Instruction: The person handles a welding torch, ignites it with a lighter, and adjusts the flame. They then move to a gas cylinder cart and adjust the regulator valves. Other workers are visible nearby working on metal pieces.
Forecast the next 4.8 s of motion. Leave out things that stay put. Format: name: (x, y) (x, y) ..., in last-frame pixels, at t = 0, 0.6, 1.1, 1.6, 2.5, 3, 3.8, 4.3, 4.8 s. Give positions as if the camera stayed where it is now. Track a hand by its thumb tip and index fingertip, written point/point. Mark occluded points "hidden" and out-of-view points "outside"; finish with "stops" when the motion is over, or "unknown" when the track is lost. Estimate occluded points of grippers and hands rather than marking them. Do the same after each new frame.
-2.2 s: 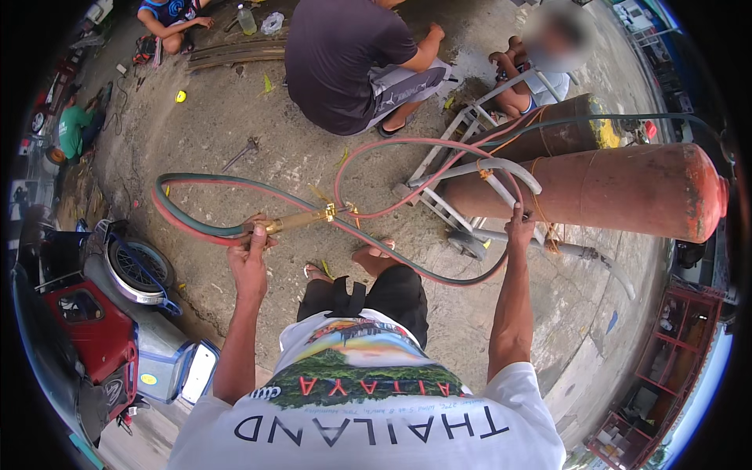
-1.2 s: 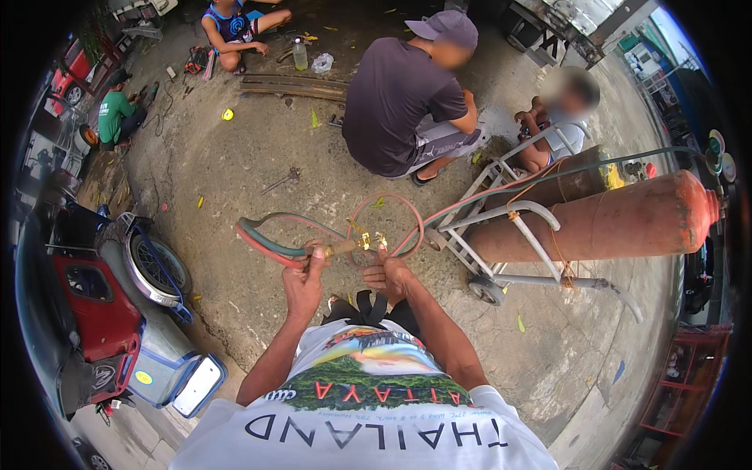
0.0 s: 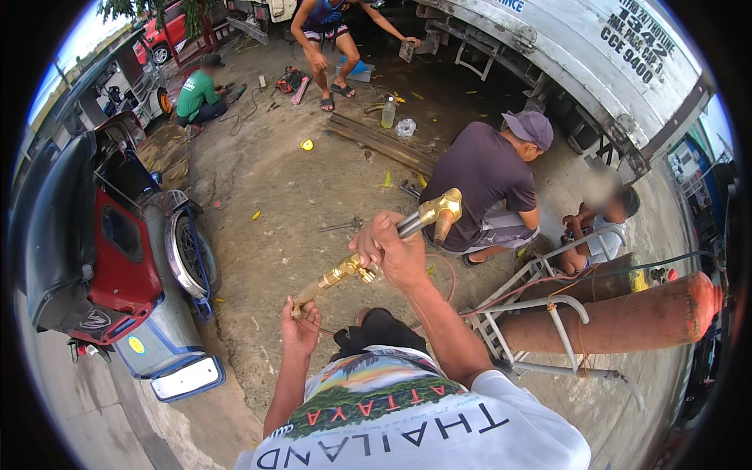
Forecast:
brass cutting torch: (358, 263) (370, 188) (390, 183) (379, 158) (353, 164) (355, 120) (341, 78) (338, 74) (327, 85)
red and green twin gas hose: (444, 303) (422, 210) (423, 211) (391, 190) (372, 183) (381, 125) (378, 81) (374, 81) (376, 93)
left hand: (286, 298)/(302, 301) (321, 216)/(327, 238) (247, 278)/(248, 286) (262, 178)/(262, 183) (278, 117)/(275, 121) (297, 89)/(295, 94) (336, 68)/(333, 70) (352, 65)/(349, 67) (393, 55)/(390, 71)
right hand: (383, 215)/(379, 246) (380, 169)/(375, 188) (396, 170)/(392, 181) (380, 150)/(377, 160) (357, 159)/(351, 167) (364, 113)/(354, 123) (350, 77)/(340, 81) (348, 74)/(338, 77) (336, 84)/(327, 89)

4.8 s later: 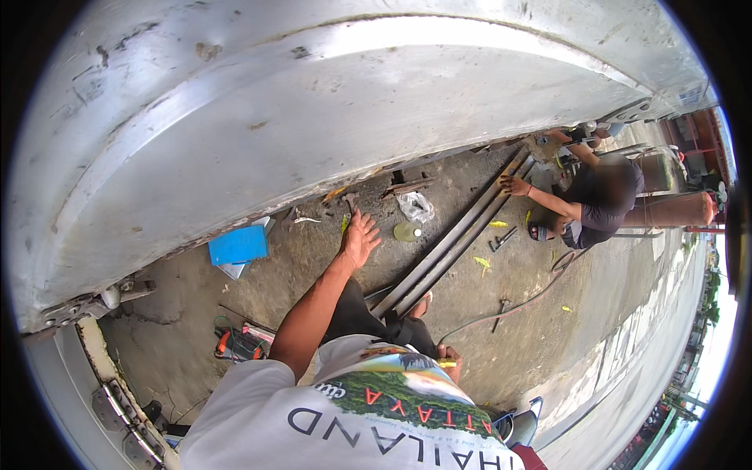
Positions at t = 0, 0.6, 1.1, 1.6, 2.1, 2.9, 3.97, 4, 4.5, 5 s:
brass cutting torch: (444, 361) (436, 359) (435, 358) (438, 373) (439, 381) (441, 378) (514, 358) (518, 357) (568, 342) (589, 314)
red and green twin gas hose: (523, 304) (522, 303) (529, 314) (534, 320) (534, 319) (534, 321) (569, 318) (571, 318) (592, 293) (604, 291)
left hand: (355, 206)/(367, 215) (351, 172)/(378, 194) (421, 250)/(423, 216) (385, 218)/(414, 207) (378, 223)/(413, 209) (378, 214)/(407, 197) (386, 315)/(369, 317) (391, 314)/(374, 317) (452, 297)/(436, 302) (473, 301)/(465, 310)
right hand: (440, 346)/(438, 357) (439, 346)/(431, 357) (436, 344)/(436, 357) (439, 357)/(437, 370) (442, 365)/(439, 377) (442, 365)/(439, 377) (519, 342)/(508, 353) (523, 342)/(511, 353) (571, 326)/(566, 340) (589, 301)/(585, 310)

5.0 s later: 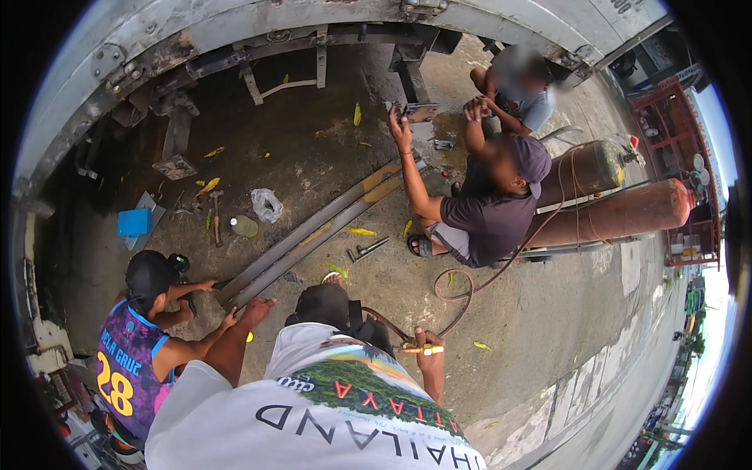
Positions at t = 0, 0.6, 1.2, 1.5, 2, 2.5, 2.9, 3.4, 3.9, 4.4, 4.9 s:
brass cutting torch: (421, 348) (405, 348) (379, 375) (367, 396) (365, 403) (386, 403) (393, 408) (383, 392) (365, 372) (357, 368) (366, 391)
red and green twin gas hose: (456, 320) (453, 339) (418, 384) (407, 402) (422, 406) (442, 405) (448, 407) (443, 381) (405, 329) (407, 336) (426, 381)
left hand: (274, 298)/(270, 309) (299, 392)/(299, 393) (272, 393)/(274, 397) (271, 407)/(273, 409) (280, 413)/(283, 417) (307, 421)/(304, 416) (310, 417)/(308, 417) (263, 309)/(236, 286) (241, 169)/(235, 166) (270, 327)/(261, 324) (280, 394)/(278, 403)
right hand: (419, 329)/(417, 342) (401, 335)/(403, 343) (376, 363)/(384, 372) (363, 384)/(372, 391) (355, 394)/(362, 396) (379, 397)/(385, 398) (384, 404)/(389, 402) (373, 384)/(378, 387) (356, 354)/(363, 367) (345, 351)/(350, 361) (359, 381)/(365, 385)

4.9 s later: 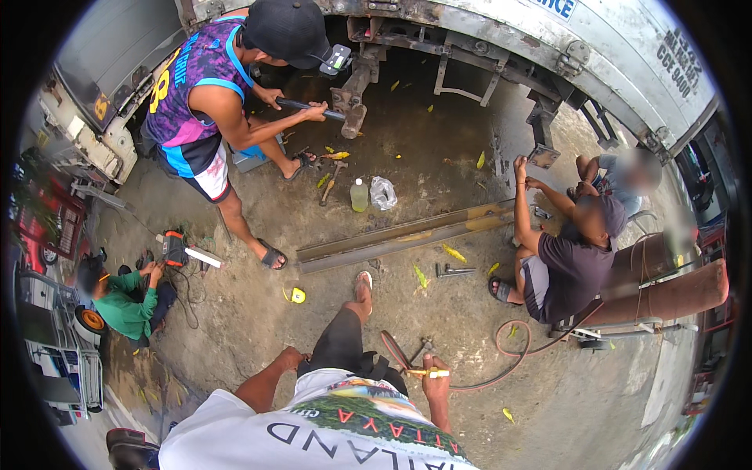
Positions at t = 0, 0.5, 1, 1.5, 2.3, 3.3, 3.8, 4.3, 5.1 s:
brass cutting torch: (425, 372) (418, 376) (417, 381) (417, 381) (412, 382) stops
red and green twin gas hose: (493, 378) (492, 395) stops
left hand: (310, 355)/(300, 365) (302, 370)/(300, 365) (298, 373)/(302, 368) (303, 374)/(300, 375) (306, 373)/(300, 376) stops
right hand: (426, 355)/(425, 367) (418, 360)/(418, 373) (417, 366)/(417, 378) (418, 366)/(419, 379) (414, 367)/(416, 379) stops

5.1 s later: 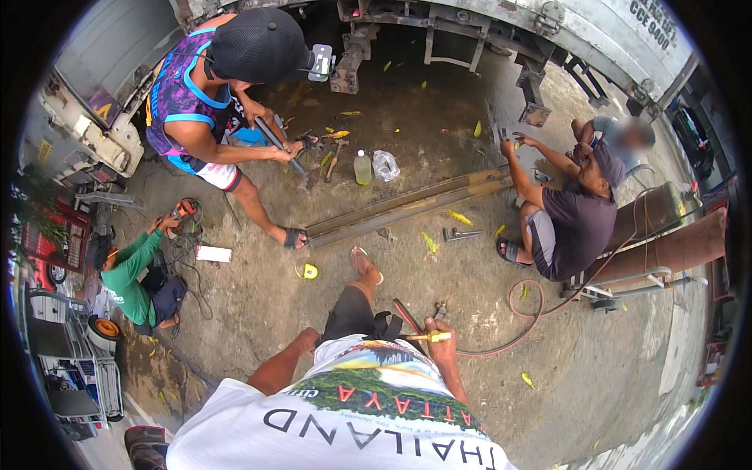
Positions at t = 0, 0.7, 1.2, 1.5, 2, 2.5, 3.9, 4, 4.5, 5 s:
brass cutting torch: (428, 337) (431, 340) (435, 342) (470, 337) (503, 338) (509, 319) (529, 222) (525, 224) (521, 243) (501, 202)
red and green twin gas hose: (508, 344) (506, 345) (503, 340) (524, 319) (439, 362) (478, 368) (537, 338) (541, 334) (539, 337) (527, 292)
left hand: (326, 341)/(319, 344) (324, 339)/(314, 345) (362, 311)/(351, 298) (441, 359)/(461, 329) (484, 370)/(479, 356) (504, 349)/(490, 334) (536, 168)/(557, 190) (533, 174)/(552, 196) (528, 200)/(546, 231) (512, 221)/(520, 214)
right hand: (427, 320)/(431, 335) (427, 321)/(429, 335) (430, 318)/(433, 336) (444, 333)/(456, 342) (528, 326)/(511, 342) (595, 364)/(577, 303) (487, 326)/(511, 303) (483, 327)/(504, 314) (499, 333)/(508, 307) (538, 251)/(467, 257)

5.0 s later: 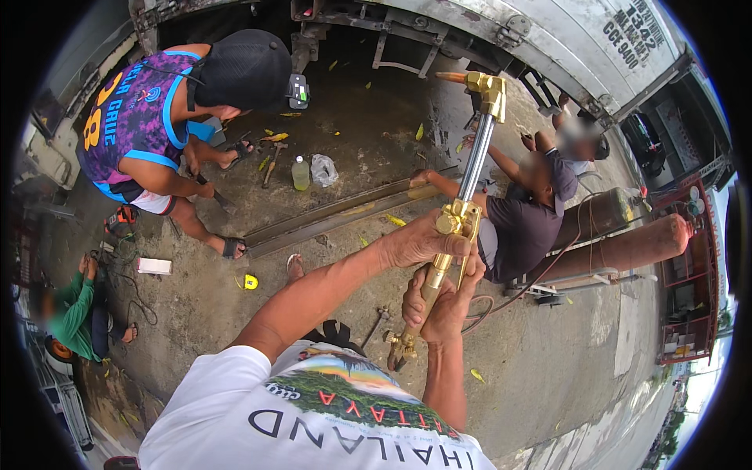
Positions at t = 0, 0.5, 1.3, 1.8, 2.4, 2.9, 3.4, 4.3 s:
brass cutting torch: (454, 229) (396, 184) (395, 201) (395, 210) (421, 249) (409, 261) (391, 262) (352, 283)
red and green twin gas hose: (479, 317) (439, 244) (438, 233) (438, 227) (465, 283) (462, 304) (413, 318) (368, 316)
pink-red lighter: (308, 12) (308, 12) hidden hidden (281, 310) (266, 331) (327, 333) (307, 311)
left hand: (468, 254)/(473, 242) (390, 179)/(392, 173) (312, 26)/(310, 27) (292, 18)/(288, 20) (273, 332)/(268, 332) (261, 344)/(255, 341) (342, 338)/(348, 336) (315, 318)/(317, 314)
right hand: (489, 275)/(417, 281) (416, 205)/(379, 224) unknown

